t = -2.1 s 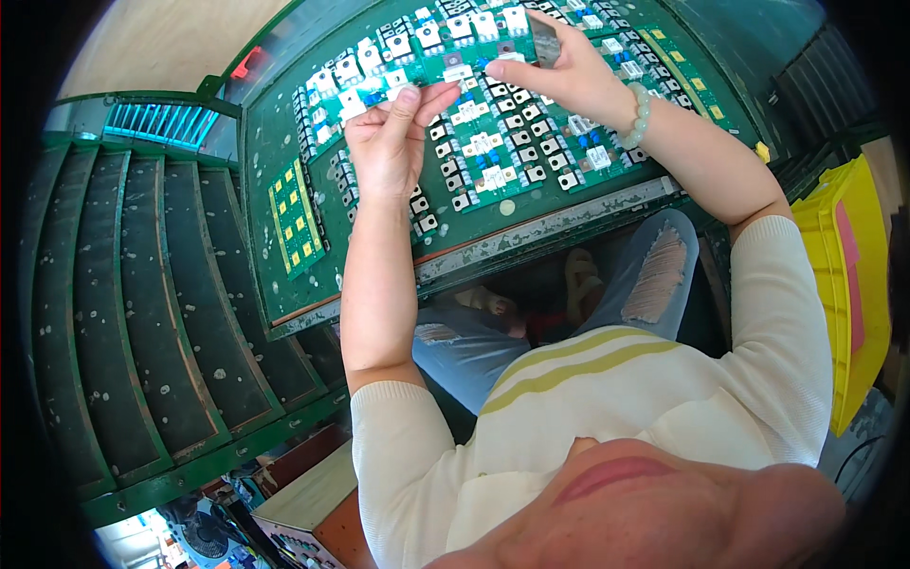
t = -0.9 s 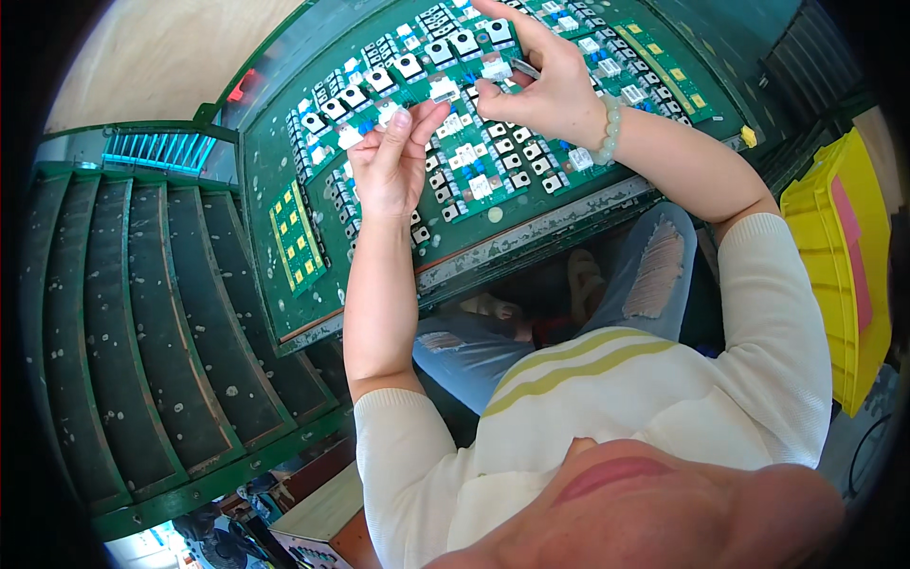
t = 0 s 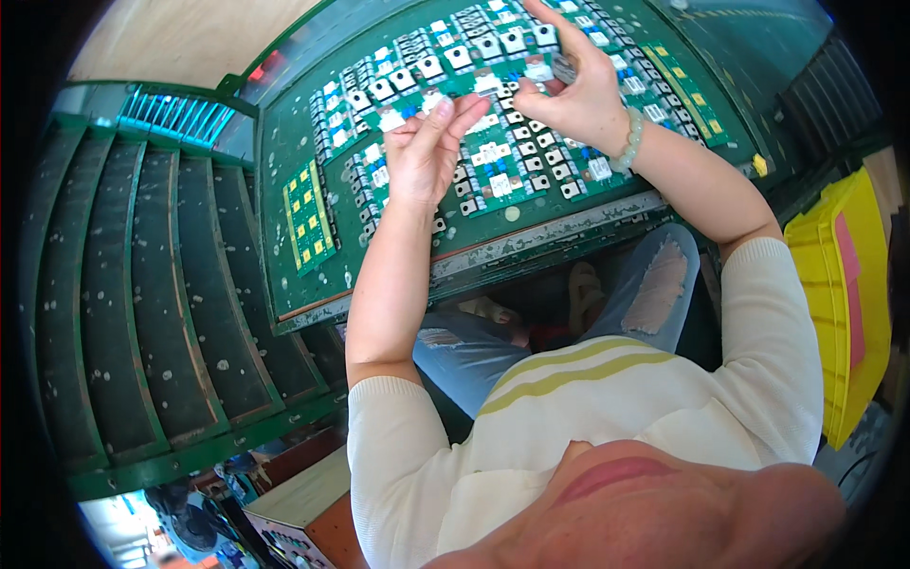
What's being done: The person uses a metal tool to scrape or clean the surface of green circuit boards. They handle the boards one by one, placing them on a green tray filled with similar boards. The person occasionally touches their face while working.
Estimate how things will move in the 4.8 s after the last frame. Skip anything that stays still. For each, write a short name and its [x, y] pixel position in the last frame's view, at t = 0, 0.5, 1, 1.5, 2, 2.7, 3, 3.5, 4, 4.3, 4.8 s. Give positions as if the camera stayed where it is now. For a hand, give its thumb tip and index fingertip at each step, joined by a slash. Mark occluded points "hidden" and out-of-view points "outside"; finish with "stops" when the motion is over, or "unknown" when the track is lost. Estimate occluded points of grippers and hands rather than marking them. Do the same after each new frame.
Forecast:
long green circuit board with transistors: [462, 75] [481, 51] [481, 56] [490, 50] [461, 65] [452, 69] [446, 76] [449, 75] [442, 74] [425, 74] [439, 82]
metal scraper blade: [563, 70] [580, 52] [580, 40] [580, 38] [585, 40] [595, 44] [595, 55] [597, 66] [597, 69] [600, 66] [610, 63]
left hand: [448, 107]/[449, 123] [466, 88]/[465, 73] [470, 88]/[474, 74] [481, 87]/[469, 64] [477, 100]/[484, 98] [433, 98]/[449, 109] [425, 100]/[438, 99] [415, 98]/[428, 99] [400, 104]/[417, 91] [408, 108]/[418, 96] [427, 118]/[412, 109]
right hand: [519, 86]/[531, 6] [543, 55]/[535, 8] [546, 50]/[537, 16] [551, 51]/[541, 17] [533, 71]/[522, 27] [555, 37]/[551, 52] [547, 56]/[539, 55] [545, 66]/[540, 69] [544, 69]/[541, 75] [547, 66]/[543, 71] [556, 60]/[554, 65]

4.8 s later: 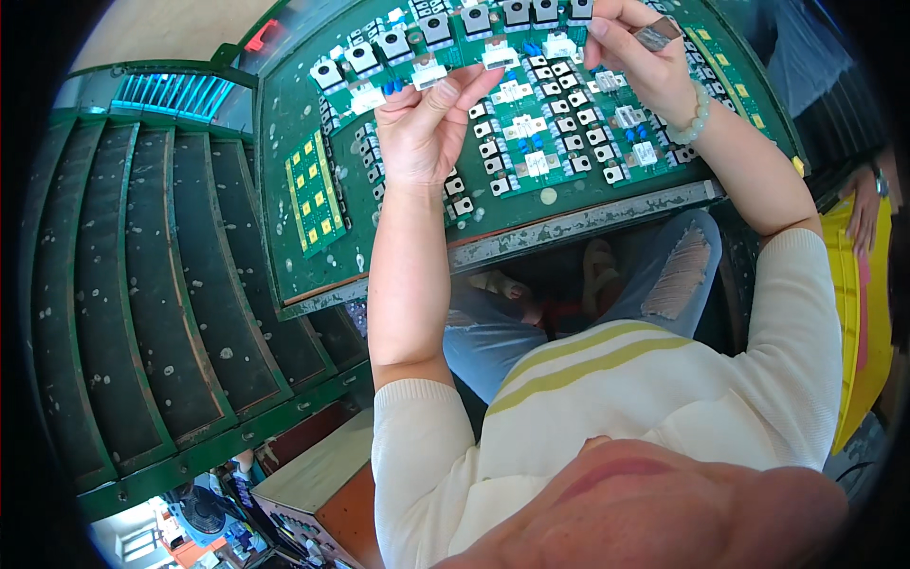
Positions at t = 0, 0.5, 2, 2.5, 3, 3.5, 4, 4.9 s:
long green circuit board with transistors: [458, 46] [458, 44] [384, 74] [356, 91] [362, 80] [365, 78] [363, 80] [363, 88]
metal scraper blade: [655, 36] [657, 36] [602, 267] outside outside [642, 519] [687, 514] [681, 510]
left hand: [445, 88]/[427, 77] [444, 87]/[426, 76] [375, 90]/[378, 83] [339, 122]/[348, 120] [340, 117]/[353, 103] [346, 117]/[352, 103] [354, 115]/[356, 104] [354, 117]/[352, 107]
right hand: [595, 27]/[590, 32] [599, 34]/[588, 32] [858, 292]/[740, 269] outside outside/[550, 563] [709, 555]/[572, 534] [756, 532]/[605, 527] [740, 547]/[607, 530]

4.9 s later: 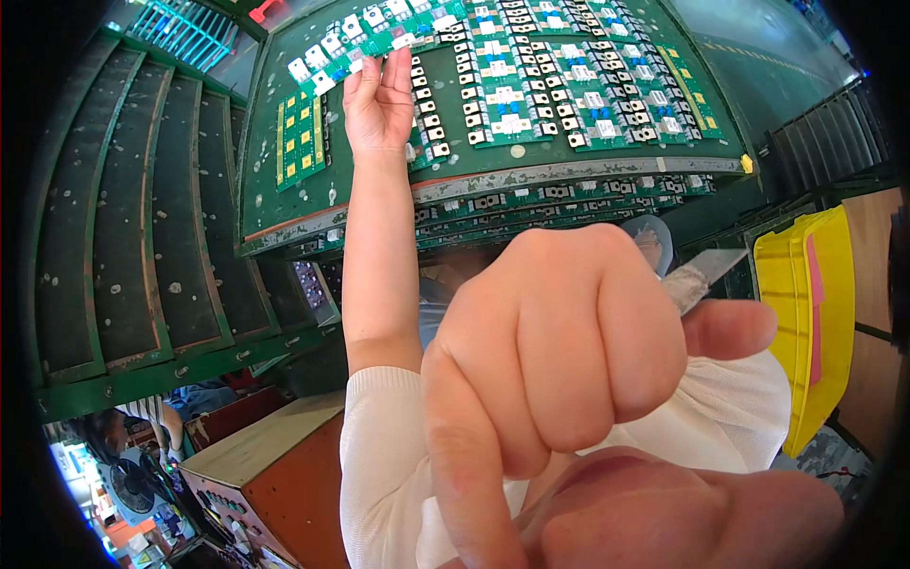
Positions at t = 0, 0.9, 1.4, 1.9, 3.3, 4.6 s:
long green circuit board with transistors: [381, 38] [388, 29] [397, 32] [384, 28] [421, 36] [423, 57]
metal scraper blade: [691, 283] [686, 292] [585, 364] [514, 392] [512, 1] [501, 9]
left hand: [367, 60]/[367, 52] [371, 55]/[373, 48] [389, 52]/[385, 45] [378, 48]/[380, 49] [410, 55]/[413, 43] [433, 44]/[423, 34]
right hand: [775, 298]/[610, 371] [766, 311]/[605, 359] [753, 333]/[680, 341] [724, 396]/[670, 336] [469, 7]/[474, 12] [462, 23]/[460, 21]

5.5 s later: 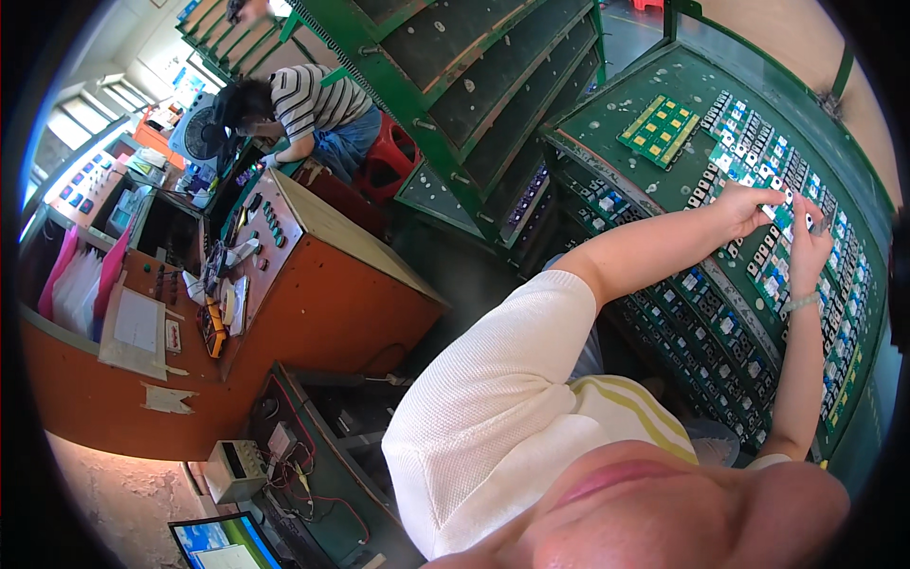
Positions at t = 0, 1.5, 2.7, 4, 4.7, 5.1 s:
long green circuit board with transistors: [762, 192] [760, 187] [757, 183] [748, 181] [763, 187] [751, 173]
metal scraper blade: [820, 225] [813, 229] [813, 227] [801, 227] [812, 232] [805, 208]
left hand: [779, 199]/[778, 182] [772, 183]/[774, 177] [768, 181]/[769, 168] [766, 191]/[761, 171] [781, 197]/[773, 167] [765, 193]/[760, 166]
right hand: [798, 202]/[797, 198] [797, 201]/[792, 202] [795, 206]/[791, 197] [778, 208]/[786, 195] [790, 215]/[798, 199] [779, 207]/[784, 182]

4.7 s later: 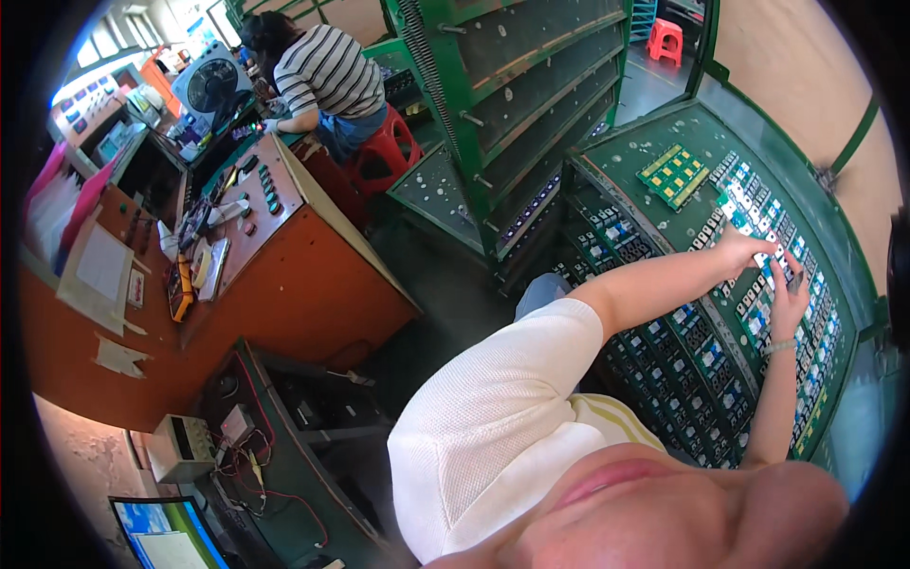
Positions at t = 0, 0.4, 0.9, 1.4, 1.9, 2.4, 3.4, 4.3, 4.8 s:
long green circuit board with transistors: [756, 239] [749, 226] [724, 227] [722, 220] stops
metal scraper blade: [795, 283] [792, 262] [753, 264] stops
left hand: [773, 250]/[769, 223] [760, 244]/[759, 220] [737, 237]/[736, 215] stops
right hand: [777, 266]/[786, 254] [769, 258]/[777, 237] [747, 248]/[758, 233] [743, 248]/[753, 232] stops

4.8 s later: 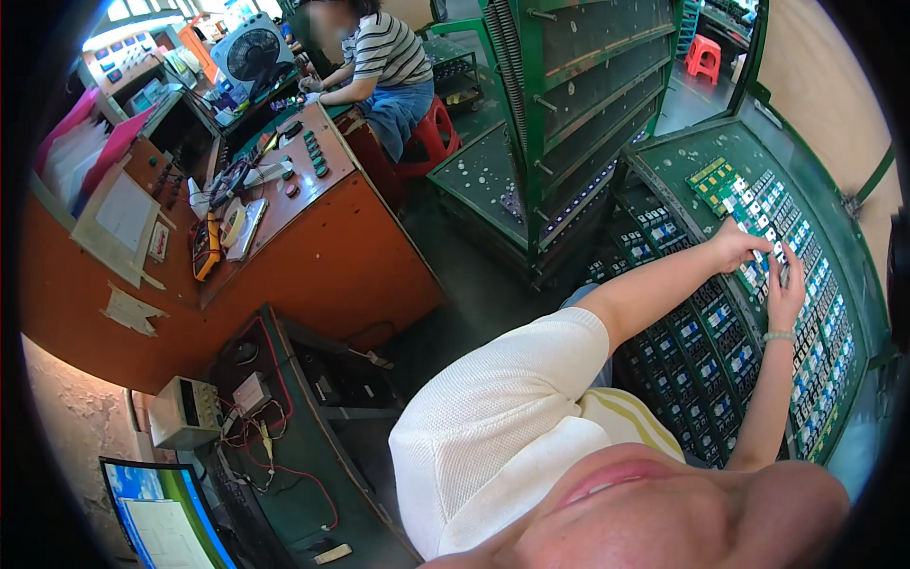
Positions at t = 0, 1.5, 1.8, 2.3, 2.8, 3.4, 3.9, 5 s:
long green circuit board with transistors: [756, 228] [756, 230] [758, 229] [759, 229] [759, 231] [757, 230] [752, 238] [710, 264]
left hand: [768, 250]/[769, 225] [768, 251]/[770, 225] [769, 251]/[771, 224] [768, 251]/[768, 225] [768, 251]/[769, 225] [768, 252]/[769, 224] [765, 258]/[768, 224] [721, 240]/[731, 255]
right hand: [775, 260]/[784, 245] [776, 262]/[785, 247] [776, 261]/[786, 246] [776, 262]/[786, 247] [775, 264]/[785, 250] [776, 266]/[787, 249] [770, 270]/[780, 254] [726, 272]/[731, 262]

